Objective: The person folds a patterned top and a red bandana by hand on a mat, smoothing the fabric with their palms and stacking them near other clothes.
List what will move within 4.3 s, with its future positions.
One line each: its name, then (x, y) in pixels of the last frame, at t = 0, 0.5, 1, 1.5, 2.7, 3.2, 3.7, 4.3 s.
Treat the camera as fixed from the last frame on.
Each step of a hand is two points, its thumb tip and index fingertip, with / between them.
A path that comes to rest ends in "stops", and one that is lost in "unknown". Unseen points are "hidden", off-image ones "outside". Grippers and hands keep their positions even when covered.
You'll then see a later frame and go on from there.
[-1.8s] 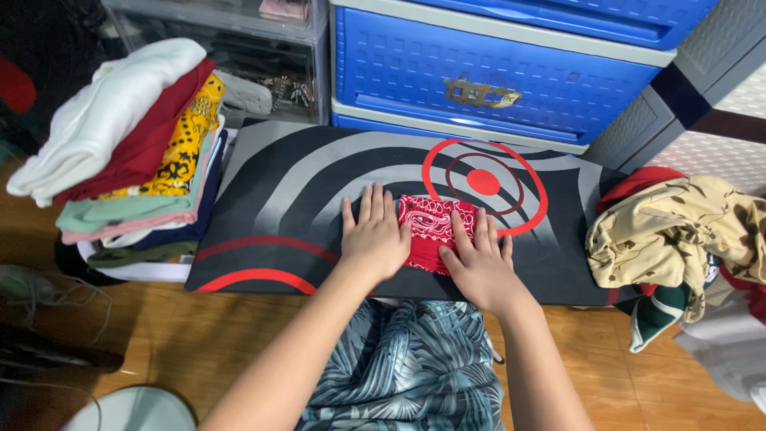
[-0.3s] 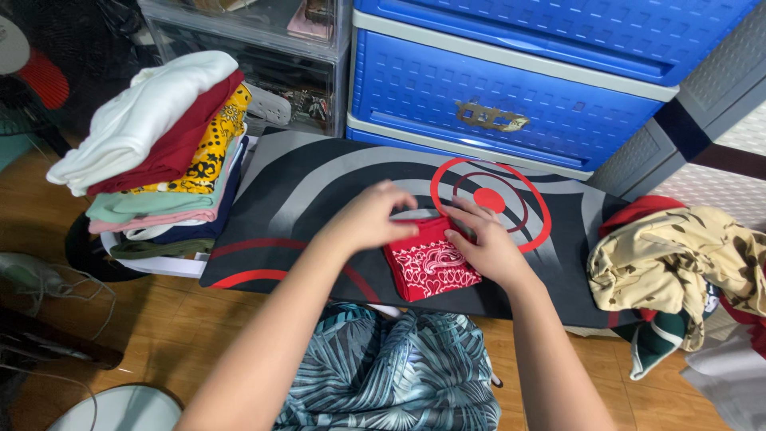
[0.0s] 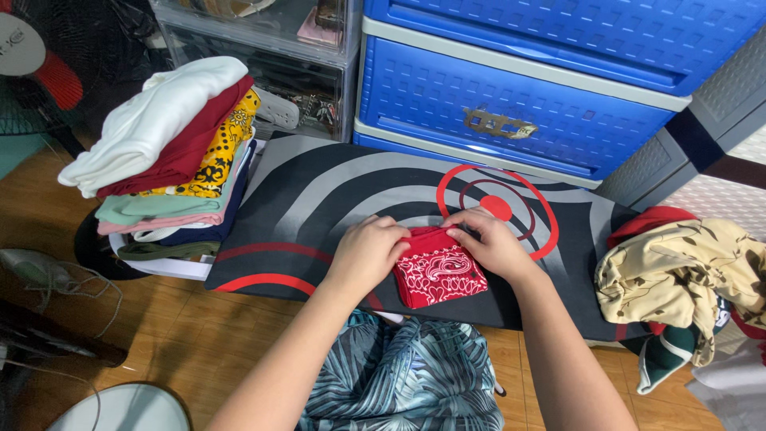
red paisley bandana: (437, 267) (436, 270) (435, 213) (427, 218) (403, 187) (220, 133) (198, 119) (198, 98)
left hand: (408, 244)/(406, 237) (414, 242)/(405, 225) (423, 197)/(437, 183) (420, 198)/(423, 184) (187, 108)/(179, 94) (219, 191)/(180, 151) (153, 162)/(132, 118) (342, 172)/(334, 132)
right hand: (451, 234)/(447, 226) (439, 246)/(427, 217) (471, 207)/(472, 193) (461, 208)/(442, 185) (404, 166)/(401, 156) (173, 83)/(154, 59) (161, 80)/(149, 61) (347, 172)/(332, 142)

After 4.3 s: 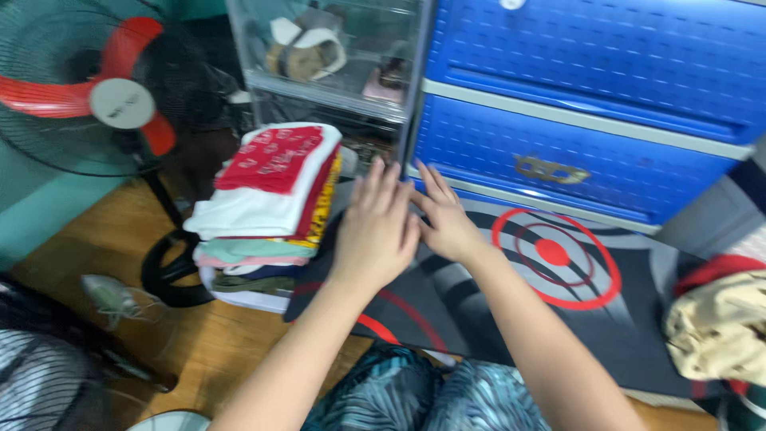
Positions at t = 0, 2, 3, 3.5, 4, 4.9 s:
cream leaf-print top: (720, 329) (671, 280) (688, 285) (700, 301) (678, 376) (566, 269)
plain red garment: (718, 271) (718, 271) outside (727, 350) stops
left hand: (410, 219)/(404, 184) (695, 363)/(704, 353) (587, 314)/(622, 284) (596, 268)/(608, 275) (590, 210)/(591, 218) (422, 150)/(423, 125)
right hand: (409, 218)/(397, 191) outside outside (689, 305)/(686, 262) (577, 318)/(558, 281) (741, 180)/(750, 180)

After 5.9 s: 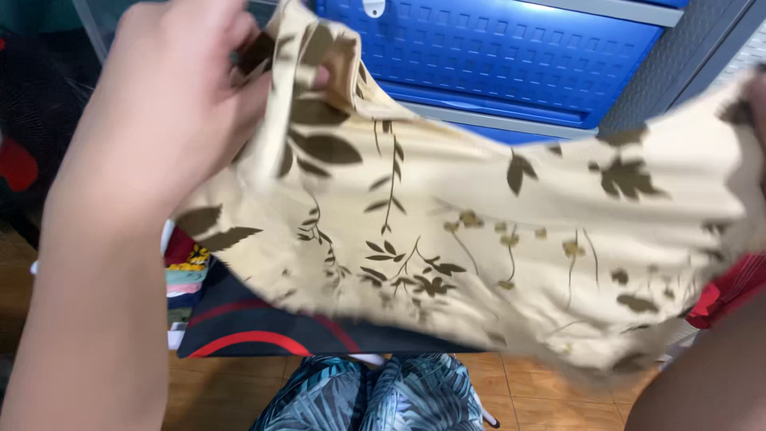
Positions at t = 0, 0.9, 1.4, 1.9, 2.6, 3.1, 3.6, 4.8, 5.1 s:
cream leaf-print top: (467, 233) (404, 284) (406, 280) (407, 292) (384, 273) (408, 279) (397, 277) (412, 275) (413, 278)
left hand: (307, 80)/(282, 21) (332, 196)/(321, 192) (326, 257)/(310, 217) (316, 290)/(316, 257) (504, 205)/(495, 203) (393, 215)/(386, 190) (330, 204)/(321, 183) (313, 207)/(301, 209) (310, 205)/(301, 210)
right hand: (726, 57)/(718, 52) (477, 218)/(507, 208) (495, 274)/(517, 248) (526, 319)/(535, 314) (522, 293)/(531, 310) (408, 226)/(428, 201) (356, 305)/(370, 264) (290, 307)/(301, 261) (324, 207)/(340, 184)

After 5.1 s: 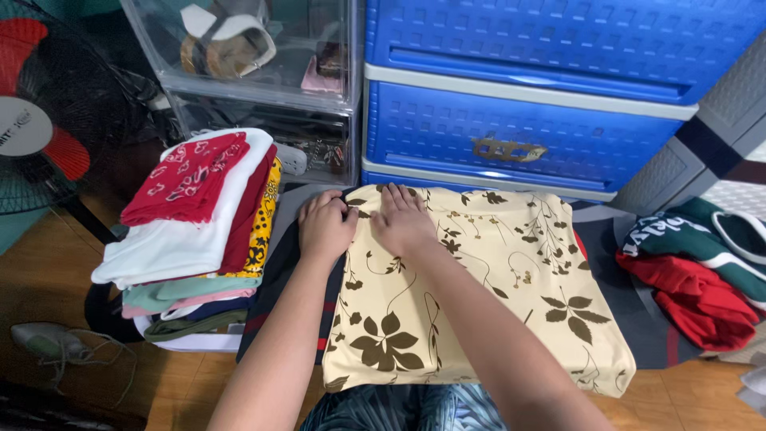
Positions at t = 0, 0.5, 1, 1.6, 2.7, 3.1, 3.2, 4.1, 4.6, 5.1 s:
cream leaf-print top: (469, 287) (471, 292) (476, 289) (474, 290) (469, 292) (461, 290) (464, 289) (448, 292) (452, 290) (470, 295)
left hand: (355, 210)/(345, 215) (354, 215)/(344, 217) (354, 213)/(344, 215) (353, 214)/(343, 217) (352, 217)/(342, 220) (352, 216)/(342, 220) (352, 215)/(341, 219) (515, 262)/(515, 232) (466, 229)/(456, 199) (457, 228)/(442, 200)
right hand: (372, 214)/(386, 187) (366, 223)/(380, 194) (366, 290)/(374, 247) (388, 318)/(388, 276) (428, 300)/(439, 257) (501, 233)/(522, 207) (498, 256)/(519, 227) (559, 208)/(569, 199) (493, 248)/(510, 219) (528, 277)/(546, 244)

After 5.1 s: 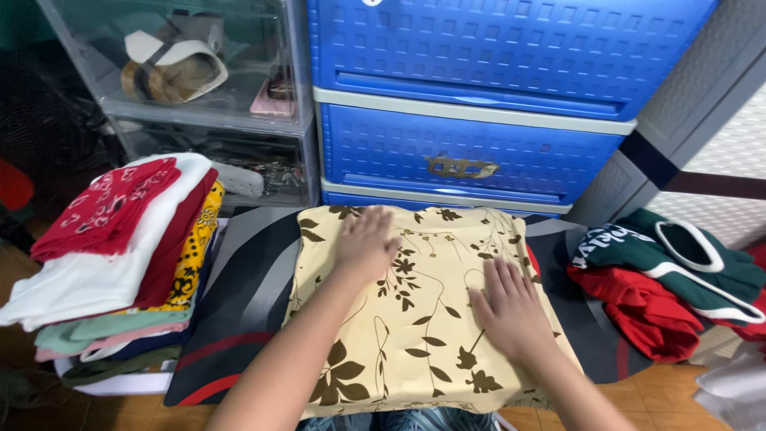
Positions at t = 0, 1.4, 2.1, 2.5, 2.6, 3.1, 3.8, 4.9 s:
cream leaf-print top: (419, 309) (398, 299) (406, 310) (404, 304) (407, 311) (420, 304) (428, 300) (430, 303)
left hand: (406, 242)/(394, 214) (516, 326)/(528, 297) (449, 260)/(454, 242) (458, 377)/(458, 355) (423, 333)/(424, 307) (321, 238)/(320, 215) (307, 228)/(293, 208) (303, 222)/(294, 222)
right hand: (475, 291)/(494, 258) (559, 391)/(573, 383) (595, 409)/(603, 411) (483, 359)/(487, 326) (441, 332)/(449, 295) (362, 338)/(371, 288) (290, 388)/(283, 318) (309, 252)/(318, 220)

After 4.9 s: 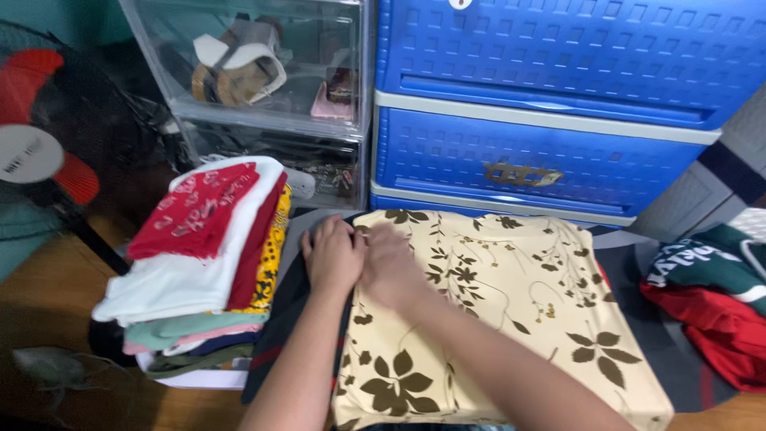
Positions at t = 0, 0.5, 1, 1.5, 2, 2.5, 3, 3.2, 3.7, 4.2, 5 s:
cream leaf-print top: (491, 317) (490, 316) (493, 314) (492, 318) (488, 317) (482, 323) (472, 319) (475, 320) (459, 317) (459, 316) (446, 314)
left hand: (359, 233)/(349, 233) (354, 233)/(350, 236) (354, 234)/(350, 234) (351, 233)/(349, 234) (351, 233)/(348, 234) (379, 242)/(357, 220) (479, 296)/(466, 260) (480, 259)/(467, 227) (517, 258)/(507, 227) (558, 282)/(556, 248) (573, 257)/(567, 227)
right hand: (366, 263)/(373, 230) (381, 266)/(396, 229) (377, 246)/(389, 214) (387, 259)/(397, 229) (403, 338)/(411, 286) (482, 340)/(497, 298) (487, 259)/(502, 233) (488, 295)/(503, 262) (520, 265)/(535, 237) (581, 313)/(588, 283) (581, 314)/(586, 285)

